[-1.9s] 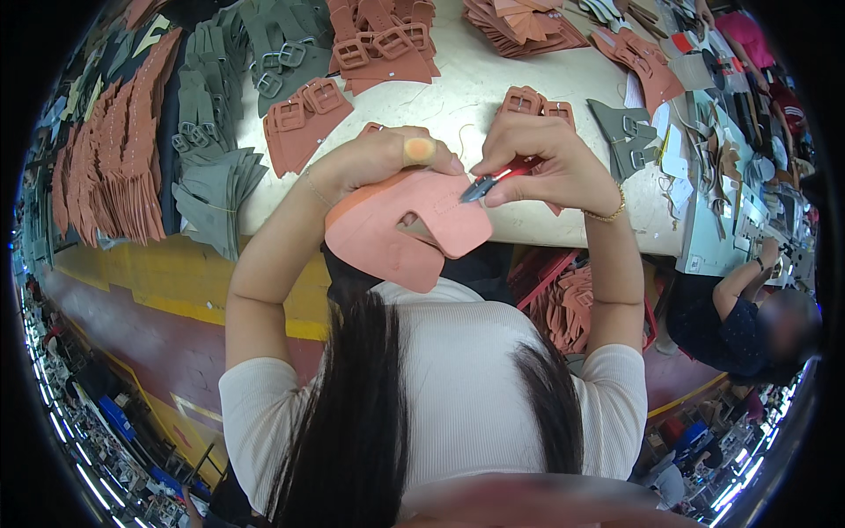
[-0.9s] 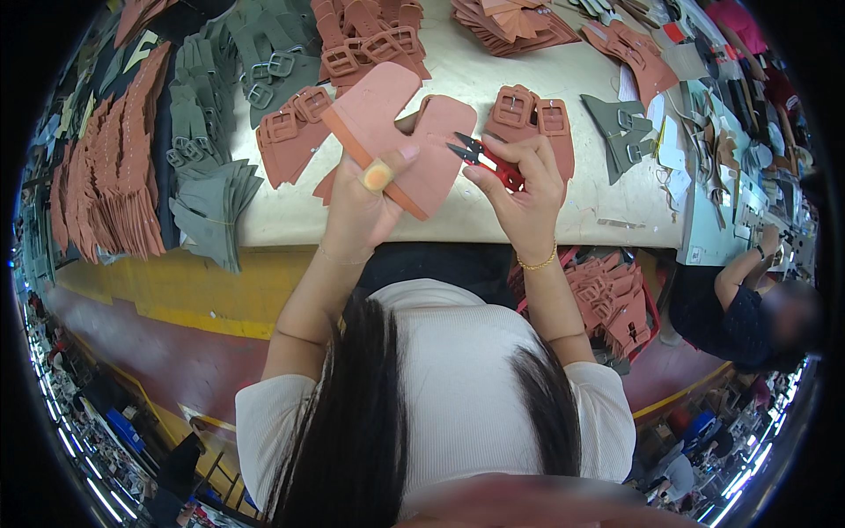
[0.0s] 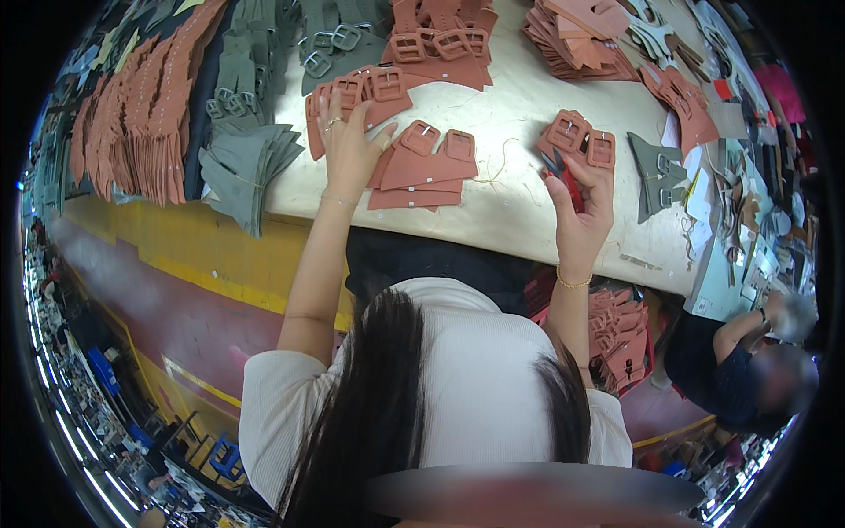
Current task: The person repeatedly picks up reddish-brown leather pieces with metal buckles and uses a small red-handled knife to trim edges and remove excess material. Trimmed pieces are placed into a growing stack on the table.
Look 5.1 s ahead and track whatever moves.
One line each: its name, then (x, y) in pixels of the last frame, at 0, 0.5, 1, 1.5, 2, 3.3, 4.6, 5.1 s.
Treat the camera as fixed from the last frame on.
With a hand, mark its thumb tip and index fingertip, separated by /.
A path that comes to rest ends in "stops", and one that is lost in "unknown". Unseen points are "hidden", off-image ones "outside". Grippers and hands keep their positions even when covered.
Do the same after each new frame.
red-handled thread snips: (561, 176) (516, 180) (500, 179) (504, 183) (541, 198) (546, 163) (529, 170) (528, 171)
reddish-brown buckled leather piece: (429, 158) (439, 157) (460, 186) (464, 191) (479, 183) (449, 147) (436, 142) (438, 144)
left hand: (389, 129)/(367, 104) (432, 160)/(420, 127) (467, 178)/(455, 140) (470, 184)/(463, 149) (479, 195)/(481, 148) (467, 165)/(470, 136) (463, 159)/(463, 138) (464, 161)/(464, 142)
right hand: (546, 180)/(565, 163) (500, 186)/(515, 167) (489, 184)/(505, 165) (492, 188)/(508, 169) (493, 190)/(510, 176) (515, 167)/(535, 134) (515, 177)/(531, 157) (513, 180)/(530, 160)

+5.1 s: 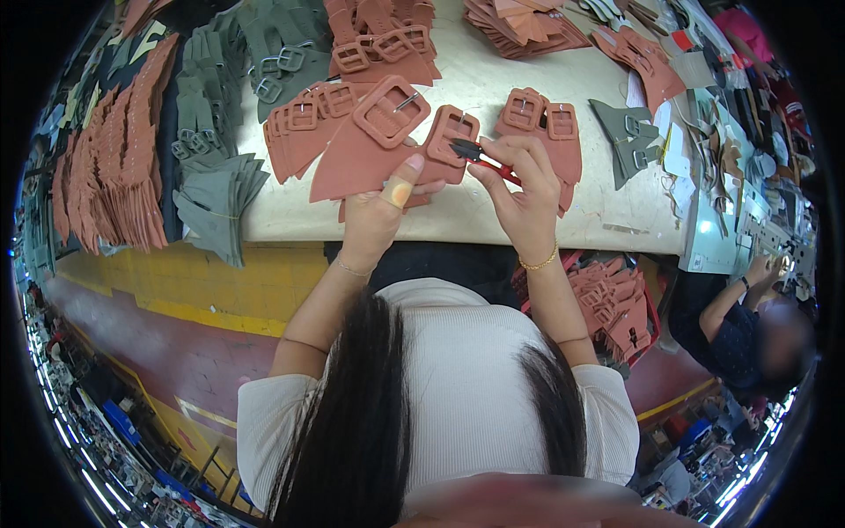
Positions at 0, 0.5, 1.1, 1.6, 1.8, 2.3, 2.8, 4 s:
red-handled thread snips: (483, 157) (479, 159) (479, 168) (485, 169) (507, 182) (545, 145) (512, 171) (508, 188)
reddish-brown buckled leather piece: (389, 148) (391, 151) (395, 149) (392, 146) (386, 145) (474, 157) (426, 218) (418, 233)
left hand: (415, 160)/(414, 141) (417, 164)/(414, 146) (407, 155)/(419, 147) (404, 151)/(418, 151) (399, 148)/(416, 154) (404, 140)/(389, 113) (440, 162)/(446, 176) (448, 173)/(449, 185)
right hand: (470, 170)/(484, 146) (471, 169)/(480, 148) (439, 168)/(454, 163) (454, 159)/(465, 159) (465, 166)/(469, 161) (493, 153)/(499, 127) (504, 193)/(506, 161) (502, 212)/(504, 186)

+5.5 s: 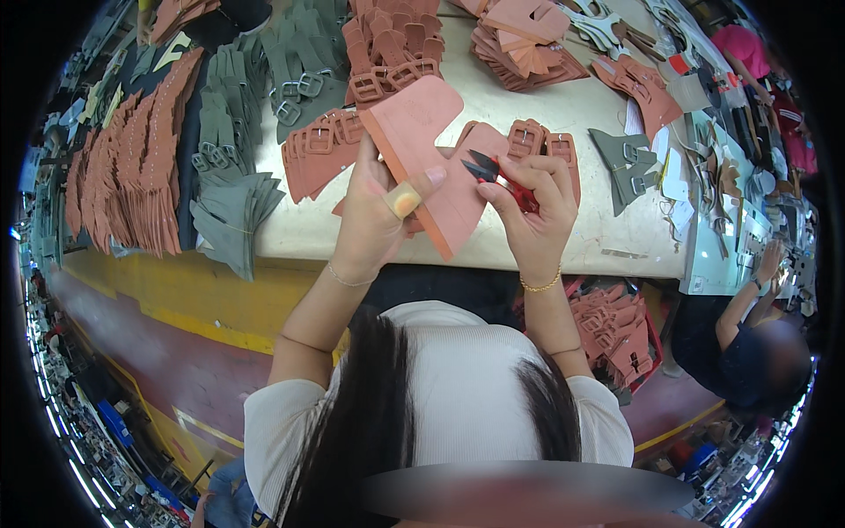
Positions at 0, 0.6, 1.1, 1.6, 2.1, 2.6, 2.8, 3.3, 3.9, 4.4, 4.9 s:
red-handled thread snips: (502, 180) (506, 161) (500, 156) (535, 163) (526, 175) (445, 197) (438, 194) (443, 199) (481, 193) (540, 159) (485, 152)
reddish-brown buckled leather piece: (433, 161) (448, 150) (445, 150) (293, 149) (324, 152) stops
reddish-brown buckled leather piece: (391, 198) (391, 198) (391, 198) (391, 198) (391, 198) (400, 202) (409, 206) (418, 213) (425, 177) (417, 173) (416, 172)
left hand: (441, 170)/(409, 115) (453, 161)/(416, 106) (441, 160)/(412, 106) (315, 161)/(298, 137) (377, 189)/(359, 166) (401, 196)/(387, 175) (411, 198)/(396, 171) (419, 209)/(406, 182) (427, 206)/(406, 144) (404, 190)/(405, 161) (402, 175)/(420, 151)
right hand: (476, 189)/(500, 161) (492, 167)/(505, 154) (494, 161)/(504, 148) (524, 168)/(532, 154) (513, 177)/(520, 164) (437, 206)/(443, 182) (434, 203)/(440, 177) (439, 208)/(442, 183) (436, 200)/(449, 194) (512, 156)/(497, 139) (459, 156)/(455, 142)

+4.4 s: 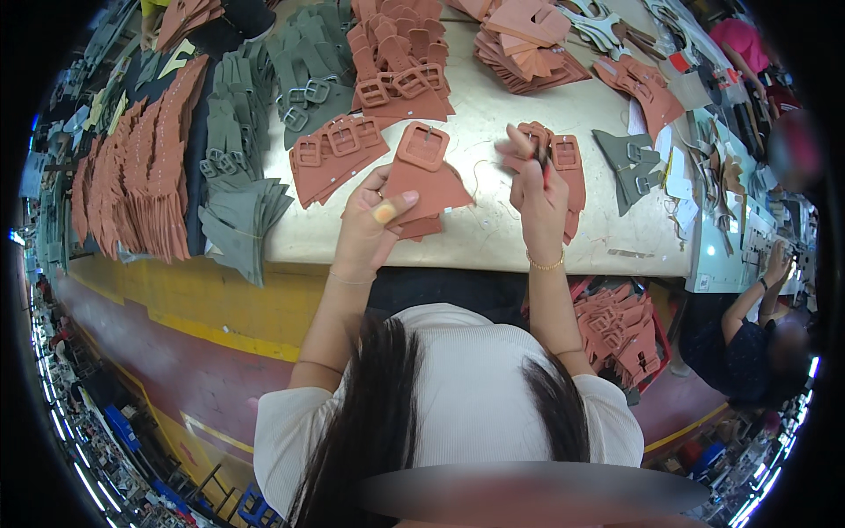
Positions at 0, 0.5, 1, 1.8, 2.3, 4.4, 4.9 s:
red-handled thread snips: (545, 161) (491, 155) (464, 178) (463, 182) (478, 196) (488, 197) (490, 197)
reddish-brown buckled leather piece: (425, 177) (425, 176) (404, 171) (390, 180) (389, 173) (418, 228) (419, 227)
left hand: (413, 194)/(413, 165) (411, 179)/(428, 155) (424, 177)/(420, 148) (437, 188)/(415, 154) (397, 181)/(408, 155) (441, 179)/(442, 202) (445, 179)/(441, 200)
right hand: (518, 158)/(502, 142) (466, 160)/(462, 146) (454, 187)/(466, 159) (454, 192)/(465, 165) (436, 200)/(462, 180) (488, 222)/(473, 191) (490, 215)/(476, 189)

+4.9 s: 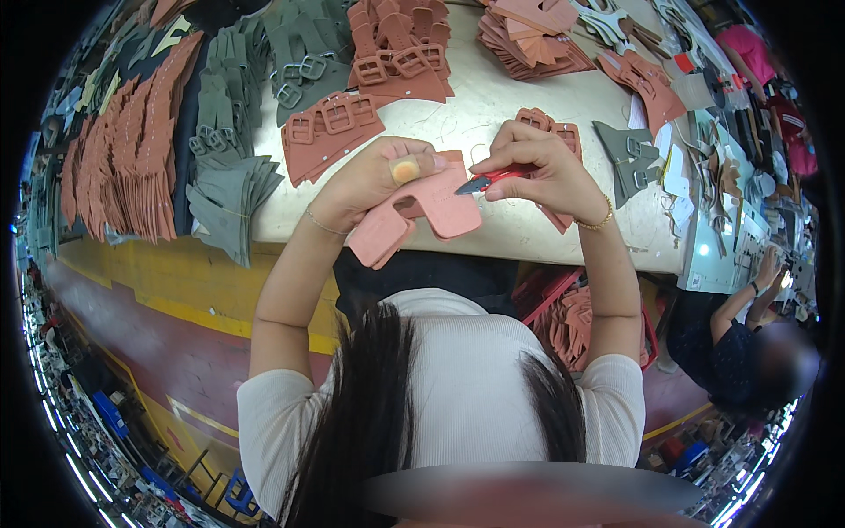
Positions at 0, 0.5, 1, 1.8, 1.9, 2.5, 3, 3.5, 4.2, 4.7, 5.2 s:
red-handled thread snips: (490, 180) (494, 179) (503, 178) (490, 155) (487, 154) (493, 153) (514, 148) (525, 172) (479, 176) (453, 199) (458, 186)
reddish-brown buckled leather piece: (415, 207) (419, 206) (426, 204) (422, 136) (420, 138) (426, 146) (305, 131) (329, 133) stops
reddish-brown buckled leather piece: (415, 206) (415, 206) (415, 206) (415, 206) (415, 206) (415, 206) (415, 206) (415, 206) (385, 191) (376, 193) (375, 189)
left hand: (444, 159)/(438, 180) (448, 159)/(440, 181) (457, 158)/(447, 180) (378, 115)/(397, 93) (373, 115)/(392, 92) (383, 118)/(403, 101) (303, 140)/(306, 130) (360, 179)/(343, 158) (400, 185)/(397, 161) (370, 172)/(384, 182) (361, 166)/(380, 183)
right hand: (488, 199)/(476, 171) (490, 199)/(480, 172) (497, 198)/(488, 172) (473, 166)/(492, 144) (473, 165)/(490, 144) (474, 160)/(488, 142) (508, 157)/(515, 145) (497, 172)/(511, 150) (463, 178)/(466, 171) (428, 196)/(440, 199) (438, 183)/(450, 174)

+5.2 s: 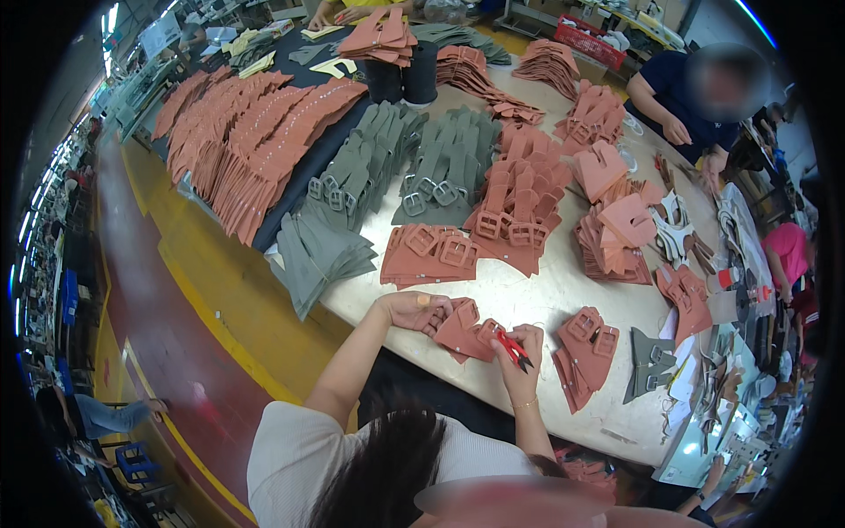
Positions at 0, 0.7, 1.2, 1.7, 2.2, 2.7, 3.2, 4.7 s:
red-handled thread snips: (512, 348) (506, 367) (505, 364) (525, 325) (514, 322) (525, 321) (529, 312) (525, 298)
right hand: (498, 340)/(510, 337) (489, 354)/(500, 355) (488, 350)/(502, 350) (513, 319)/(519, 319) (504, 316)/(510, 317) (505, 313)/(516, 315) (512, 298)/(523, 312) (519, 280)/(522, 301)

